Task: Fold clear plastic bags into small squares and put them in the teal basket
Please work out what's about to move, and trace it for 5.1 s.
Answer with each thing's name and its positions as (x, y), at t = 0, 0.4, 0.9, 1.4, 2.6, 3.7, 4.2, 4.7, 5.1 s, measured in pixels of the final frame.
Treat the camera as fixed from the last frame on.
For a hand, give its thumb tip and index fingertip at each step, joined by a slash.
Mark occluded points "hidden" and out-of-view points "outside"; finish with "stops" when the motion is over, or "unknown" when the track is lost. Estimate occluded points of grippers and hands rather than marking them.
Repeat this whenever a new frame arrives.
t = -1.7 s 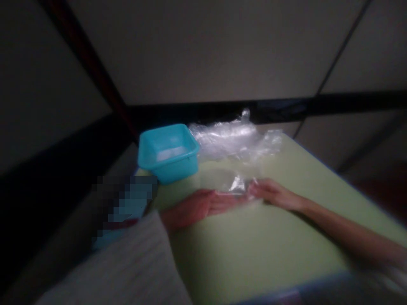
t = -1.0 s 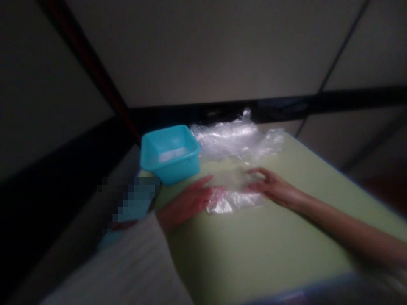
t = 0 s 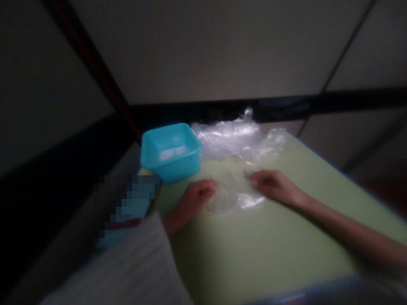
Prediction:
left hand: (215, 192)/(220, 187) (211, 193)/(218, 191) (230, 221)/(241, 200) (236, 239)/(247, 209) (219, 218)/(218, 183) (222, 208)/(222, 183) (220, 214)/(228, 198) (221, 220)/(229, 200) (217, 204)/(227, 197)
right hand: (257, 188)/(251, 183) (259, 187)/(250, 180) (250, 196)/(241, 182) (253, 191)/(241, 179) (259, 209)/(246, 179) (250, 207)/(238, 179) (262, 208)/(265, 210) (263, 199)/(260, 203) (264, 188)/(258, 190)

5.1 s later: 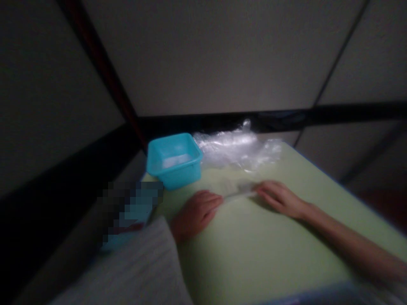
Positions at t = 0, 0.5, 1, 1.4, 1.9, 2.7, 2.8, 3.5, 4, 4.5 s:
clear plastic bag: (237, 193) (245, 208) (236, 214) (239, 205) (235, 208) (237, 208) (237, 209) (251, 206) (239, 207) (234, 207)
left hand: (216, 209)/(226, 202) (218, 209)/(220, 221) (216, 193)/(213, 200) (222, 217)/(212, 188) (204, 187)/(193, 172) (209, 193)/(210, 188) (209, 196)/(210, 189) (266, 219)/(246, 188) (244, 220)/(231, 189) (221, 225)/(216, 193)
right hand: (260, 193)/(255, 196) (270, 189)/(269, 193) (254, 187)/(256, 188) (255, 184)/(258, 184) (274, 229)/(278, 226) (261, 220)/(243, 183) (261, 222)/(243, 184) stops

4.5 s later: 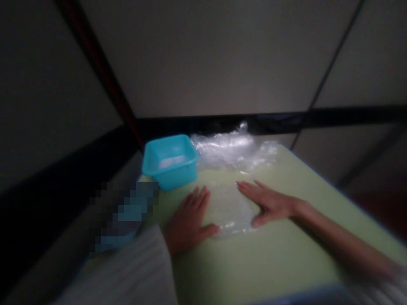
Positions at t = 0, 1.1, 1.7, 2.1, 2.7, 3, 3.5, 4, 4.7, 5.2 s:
left hand: (215, 228)/(212, 195) (202, 196)/(211, 204) (196, 192)/(203, 204) (203, 196)/(210, 207) (203, 196)/(211, 207) (200, 194)/(209, 205) stops
right hand: (255, 228)/(238, 187) (264, 240)/(264, 235) (261, 232)/(269, 233) (260, 230)/(269, 236) (262, 228)/(270, 235) (267, 225)/(271, 238) (267, 228)/(271, 239) (262, 228)/(268, 234) (259, 224)/(262, 230) (256, 221)/(250, 220)

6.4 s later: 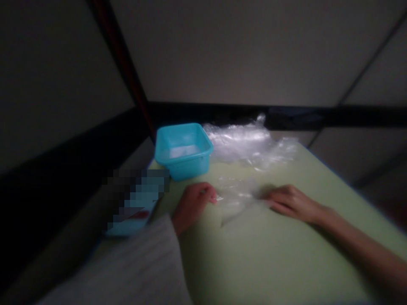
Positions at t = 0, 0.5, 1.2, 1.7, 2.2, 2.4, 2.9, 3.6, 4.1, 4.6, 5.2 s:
clear plastic bag: (241, 202) (238, 192) (238, 191) (238, 202) (240, 198) (238, 199) (237, 200) (234, 200) (239, 199) (236, 199) (234, 200)
left hand: (213, 191)/(216, 200) (213, 190)/(213, 195) (215, 191)/(213, 195) (217, 194)/(223, 186) (219, 199)/(225, 185) (218, 199)/(224, 185) (217, 200)/(222, 186) (219, 207)/(225, 190) (233, 218)/(243, 199) (244, 234)/(236, 200) (234, 233)/(223, 200)
right hand: (270, 207)/(264, 207) (254, 188)/(265, 193) (255, 187)/(255, 178) (256, 193)/(255, 181) (259, 191)/(256, 179) (258, 190)/(255, 178) (248, 200)/(243, 182) (243, 209)/(240, 183) (242, 204)/(239, 182) stops

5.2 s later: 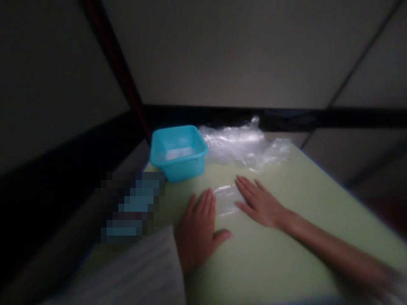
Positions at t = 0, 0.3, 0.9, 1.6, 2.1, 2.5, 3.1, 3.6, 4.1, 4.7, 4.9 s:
clear plastic bag: (230, 200) (229, 200) (240, 201) (236, 201) (237, 200) (236, 201) (237, 200) (236, 199) (235, 201) (243, 209) (240, 206)
left hand: (230, 232)/(219, 200) (228, 224)/(217, 193) (217, 209)/(213, 184) (251, 268)/(257, 226) unknown
right hand: (237, 205)/(235, 182) (240, 198)/(236, 179) (254, 182)/(254, 186) (261, 210)/(265, 208) (261, 210)/(265, 208) (262, 211)/(266, 208) (261, 211)/(265, 208) (258, 209)/(267, 206) (256, 212)/(266, 206) stops

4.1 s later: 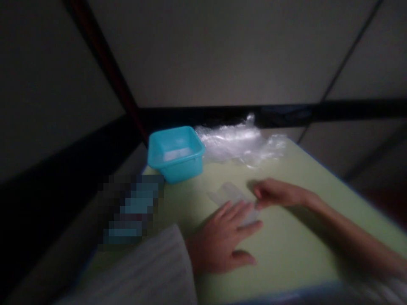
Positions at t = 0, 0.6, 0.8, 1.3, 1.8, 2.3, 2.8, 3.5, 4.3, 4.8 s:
clear plastic bag: (234, 197) (243, 205) (239, 202) (238, 202) (239, 206) (236, 200) (235, 202) (237, 204) (233, 197) (234, 194)
left hand: (257, 268)/(262, 225) (242, 228)/(247, 199) (234, 211)/(237, 188) (222, 207)/(224, 184) (224, 215)/(234, 197) (244, 270)/(251, 222) (244, 273)/(254, 228) (232, 229)/(240, 217) (230, 217)/(233, 222) (223, 201)/(224, 206)
right hand: (255, 207)/(265, 201) (256, 209)/(264, 200) (255, 209)/(264, 200) (257, 200)/(267, 198) (256, 206)/(264, 204) (261, 212)/(264, 220) (260, 216)/(267, 221) (258, 216)/(267, 222) (252, 215)/(244, 215) (240, 194)/(247, 195)

